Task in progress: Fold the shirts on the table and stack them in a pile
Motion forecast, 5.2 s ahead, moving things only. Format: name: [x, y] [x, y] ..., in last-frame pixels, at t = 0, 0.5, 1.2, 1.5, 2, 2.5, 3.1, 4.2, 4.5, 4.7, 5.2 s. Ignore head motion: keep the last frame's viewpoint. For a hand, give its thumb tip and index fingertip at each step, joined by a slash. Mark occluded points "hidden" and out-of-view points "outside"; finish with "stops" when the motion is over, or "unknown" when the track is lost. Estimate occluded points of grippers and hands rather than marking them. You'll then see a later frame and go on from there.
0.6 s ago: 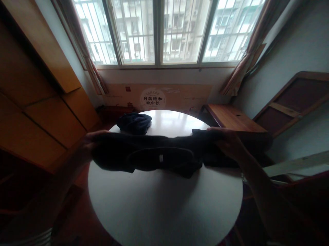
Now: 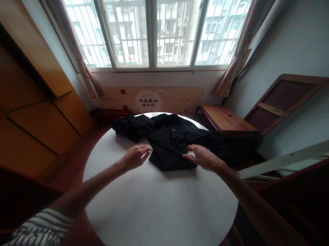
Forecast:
black polo shirt: [169, 141] [167, 141] [163, 144] [162, 147] [163, 147] [165, 168] [166, 166] stops
folded navy blue garment: [126, 126] [126, 126] [126, 126] [126, 126] [126, 126] [126, 126] [126, 126] [113, 128] [113, 127] [114, 127] [118, 126]
left hand: [149, 152]/[150, 152] [163, 150]/[164, 152] [136, 143]/[137, 141] [143, 164]/[145, 157] [151, 179]/[155, 178] [101, 175]/[98, 183] [139, 138]/[131, 125] [127, 135]/[119, 122] [123, 133]/[117, 121] [123, 130]/[114, 126] [130, 123]/[121, 120]
right hand: [184, 154]/[187, 152] [171, 168]/[168, 164] [185, 171]/[182, 170] [182, 169]/[176, 156] [173, 166]/[171, 169] [232, 185]/[227, 184] [152, 177]/[150, 167] unknown

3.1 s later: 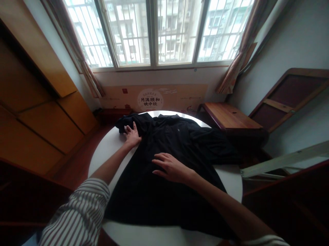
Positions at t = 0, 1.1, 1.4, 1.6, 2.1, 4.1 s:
black polo shirt: [167, 167] [167, 167] [167, 167] [167, 167] [167, 167] [166, 161]
folded navy blue garment: [127, 123] [115, 127] [116, 126] [116, 126] [120, 124] [116, 129]
left hand: [142, 136]/[133, 123] [130, 134]/[121, 121] [125, 132]/[119, 120] [125, 129]/[116, 125] [132, 122]/[123, 119] [158, 128]/[162, 123]

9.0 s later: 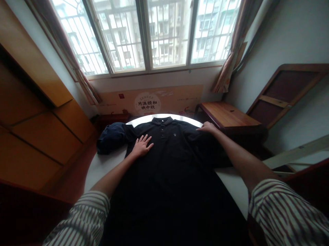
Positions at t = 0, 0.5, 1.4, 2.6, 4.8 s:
left hand: [153, 144]/[151, 137] [153, 143]/[152, 137] [149, 128]/[146, 125] [110, 233]/[129, 220] unknown

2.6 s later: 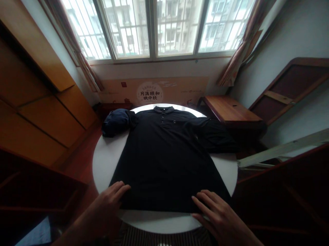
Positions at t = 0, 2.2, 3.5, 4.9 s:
right hand: [196, 211]/[190, 200] [216, 185]/[211, 179] [193, 113]/[197, 108] [181, 111]/[183, 109]

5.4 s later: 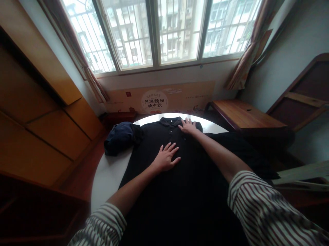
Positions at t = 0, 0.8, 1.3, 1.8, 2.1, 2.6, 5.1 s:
black polo shirt: [172, 176] [171, 184] [173, 185] [173, 182] [175, 185] [175, 185] [173, 182]
left hand: [180, 159]/[179, 148] [138, 135]/[132, 126] [156, 137]/[158, 128] [158, 134]/[157, 130] [154, 149]/[156, 144] [116, 216]/[109, 198] [97, 233]/[101, 230]
right hand: [178, 126]/[182, 120] outside/[188, 216] outside/[188, 216] outside/[188, 217] [227, 244]/[214, 215] outside/[277, 227] outside

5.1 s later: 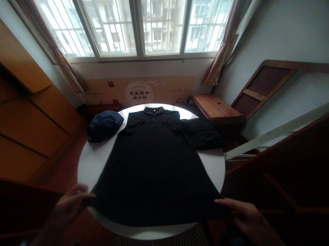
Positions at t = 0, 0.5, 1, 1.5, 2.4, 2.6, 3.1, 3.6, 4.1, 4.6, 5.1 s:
black polo shirt: [154, 157] [153, 172] [156, 140] [156, 133] [155, 134] [154, 134] [155, 161] stops
right hand: [226, 212]/[216, 204] [299, 241]/[267, 230] [214, 112]/[211, 116] [182, 105]/[186, 110] [186, 154]/[177, 150] [185, 149]/[177, 146] [193, 192]/[185, 182] [155, 138]/[156, 130] [160, 137]/[161, 130] [150, 213]/[147, 181] [164, 206]/[163, 204]

